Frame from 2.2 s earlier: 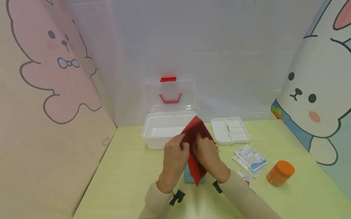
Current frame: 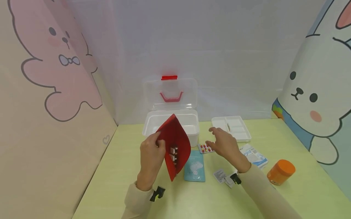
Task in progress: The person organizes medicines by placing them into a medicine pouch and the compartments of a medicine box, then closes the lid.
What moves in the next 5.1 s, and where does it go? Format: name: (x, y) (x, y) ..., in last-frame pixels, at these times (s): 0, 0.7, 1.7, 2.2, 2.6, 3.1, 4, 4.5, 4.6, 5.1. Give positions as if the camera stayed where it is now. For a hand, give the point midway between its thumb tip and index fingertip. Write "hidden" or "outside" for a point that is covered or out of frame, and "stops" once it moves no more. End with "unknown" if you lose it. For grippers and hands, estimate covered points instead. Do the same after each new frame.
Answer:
red zip pouch: (175, 146) (171, 149) (171, 150) (172, 150) (172, 150) (173, 150) (180, 145) (185, 144) (185, 144) (189, 145)
silver blister pack of white capsules: (174, 155) (170, 158) (170, 159) (170, 160) (171, 160) (172, 159) (179, 155) (185, 153) (185, 153) (189, 153)
blister pack of red-yellow capsules: (206, 148) (205, 148) (206, 149) (210, 149) (214, 150) (213, 142) (206, 132) (194, 138) (192, 140) (194, 135)
left hand: (160, 136) (156, 139) (157, 141) (157, 141) (158, 141) (158, 140) (165, 135) (171, 133) (172, 133) (177, 133)
right hand: (208, 137) (205, 144) (209, 150) (212, 151) (214, 146) (215, 140) (207, 127) (194, 133) (192, 134) (194, 129)

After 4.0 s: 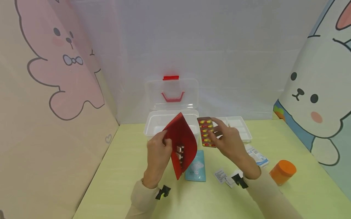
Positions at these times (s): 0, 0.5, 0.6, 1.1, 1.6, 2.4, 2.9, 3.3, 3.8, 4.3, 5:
red zip pouch: (181, 145) (186, 143) (186, 144) (191, 144) (192, 144) (194, 145) (195, 145) (194, 146) (190, 146) (186, 146) (175, 146)
silver blister pack of white capsules: (180, 154) (186, 152) (186, 153) (191, 152) (193, 153) (195, 153) (193, 153) (192, 153) (190, 154) (184, 154) (174, 154)
blister pack of red-yellow capsules: (207, 132) (195, 138) (193, 140) (195, 134) (197, 135) (198, 134) (198, 137) (198, 139) (193, 143) (187, 144) (176, 144)
left hand: (167, 135) (173, 133) (174, 132) (178, 133) (180, 134) (183, 135) (184, 135) (182, 136) (178, 135) (173, 135) (162, 136)
right hand: (208, 127) (195, 133) (193, 133) (196, 129) (198, 129) (198, 131) (198, 137) (197, 140) (195, 136) (202, 129) (206, 139)

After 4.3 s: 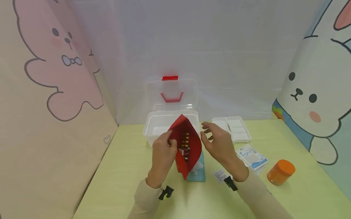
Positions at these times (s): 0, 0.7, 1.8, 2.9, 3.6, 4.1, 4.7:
red zip pouch: (185, 146) (175, 146) (172, 149) (173, 148) (172, 148) (172, 148) (175, 146)
silver blister pack of white capsules: (183, 154) (173, 154) (171, 157) (171, 156) (171, 156) (171, 156) (174, 153)
blister pack of red-yellow capsules: (186, 144) (175, 143) (173, 146) (173, 145) (172, 145) (173, 145) (176, 143)
teal packet: (196, 170) (196, 170) (193, 166) (196, 162) (196, 161) (202, 153) (206, 139)
left hand: (172, 135) (161, 136) (159, 139) (159, 138) (159, 138) (159, 138) (161, 136)
right hand: (202, 129) (205, 139) (192, 161) (200, 161) (202, 153) (209, 145) (216, 134)

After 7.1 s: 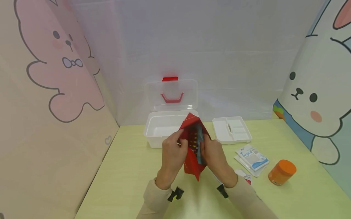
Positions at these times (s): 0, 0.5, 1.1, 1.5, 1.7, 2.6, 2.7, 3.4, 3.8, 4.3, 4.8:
orange medicine bottle: (282, 173) (282, 173) (282, 173) (282, 173) (282, 173) (282, 173) (282, 173) (282, 173) (275, 168) (270, 163) (255, 149)
right hand: (202, 140) (198, 144) (197, 143) (199, 141) (201, 139) (249, 136) (258, 138) (278, 160) (276, 164) (272, 161) (259, 147)

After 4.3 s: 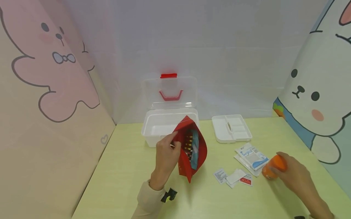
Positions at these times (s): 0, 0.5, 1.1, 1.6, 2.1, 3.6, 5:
red zip pouch: (190, 148) (191, 149) (192, 148) (193, 148) (194, 149) (198, 155) (198, 159)
teal packet: (195, 149) (195, 149) (196, 148) (198, 149) (199, 155) (204, 167) (206, 171)
orange medicine bottle: (275, 167) (262, 154) (247, 141) (232, 141) (215, 148) (204, 149) (199, 155)
left hand: (178, 136) (178, 136) (179, 136) (181, 136) (183, 136) (191, 140) (190, 142)
right hand: (274, 161) (261, 147) (242, 132) (226, 130) (209, 135) (202, 140) (203, 144)

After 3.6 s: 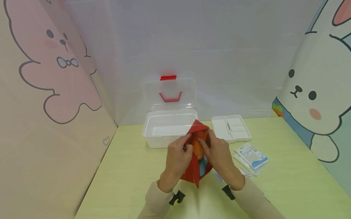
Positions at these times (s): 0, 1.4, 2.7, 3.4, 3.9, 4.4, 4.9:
red zip pouch: (197, 154) (197, 157) (198, 162) (198, 164) (197, 162) (201, 152) (210, 138)
silver blister pack of white capsules: hidden hidden (193, 176) (190, 182) (193, 181) (197, 169) (199, 150)
blister pack of red-yellow capsules: hidden hidden (202, 167) (201, 175) (202, 182) hidden hidden
teal packet: (203, 165) (204, 169) (206, 173) (204, 183) (203, 187) hidden hidden
orange medicine bottle: (200, 145) (196, 150) (200, 153) (203, 158) (206, 157) (209, 149) (216, 136)
left hand: (189, 139) (189, 141) (187, 141) (189, 139) (190, 140) (185, 134) (172, 134)
right hand: (201, 139) (202, 143) (214, 138) (212, 140) (217, 132) (228, 124) (242, 116)

